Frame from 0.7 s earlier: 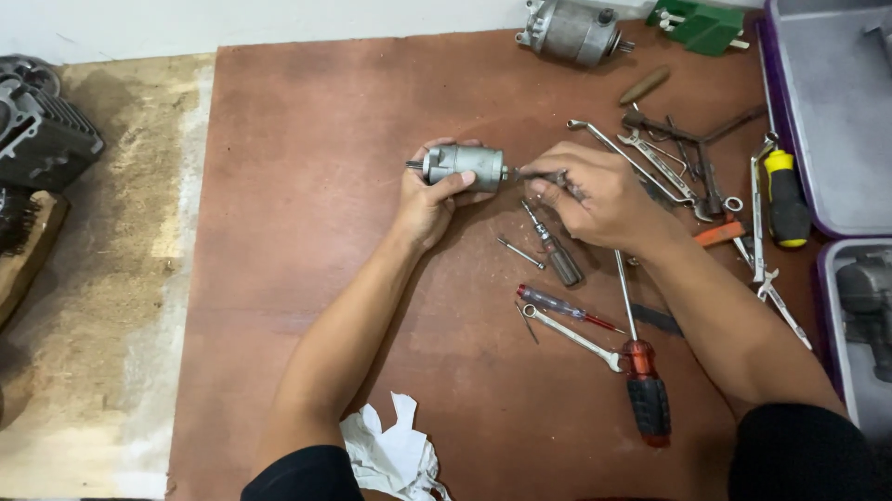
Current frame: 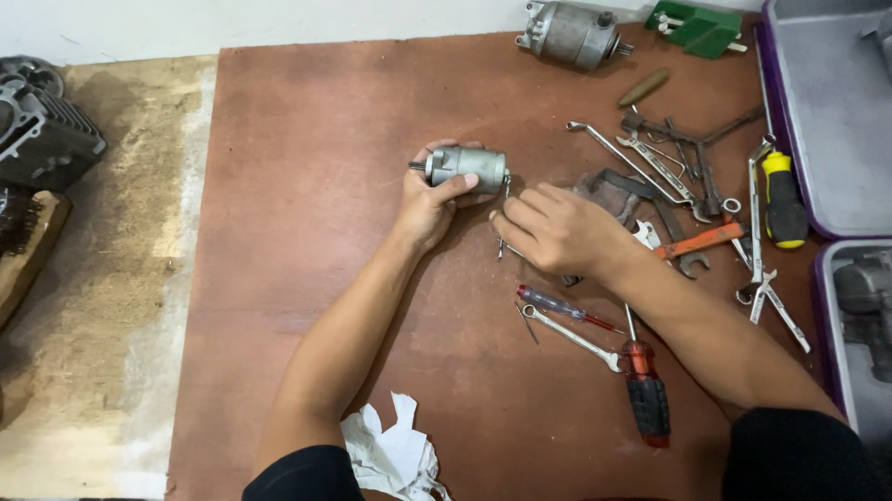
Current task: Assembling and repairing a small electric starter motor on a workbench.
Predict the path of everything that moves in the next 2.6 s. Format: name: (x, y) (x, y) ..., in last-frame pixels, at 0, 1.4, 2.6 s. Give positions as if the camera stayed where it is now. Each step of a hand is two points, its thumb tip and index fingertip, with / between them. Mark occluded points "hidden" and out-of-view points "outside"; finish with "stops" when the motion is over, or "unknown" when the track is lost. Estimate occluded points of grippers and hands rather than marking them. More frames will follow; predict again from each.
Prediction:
small silver combination wrench: (503, 216) hidden (537, 164)
right hand: (499, 223)/(495, 212) (520, 194)/(518, 185) (541, 153)/(533, 155)

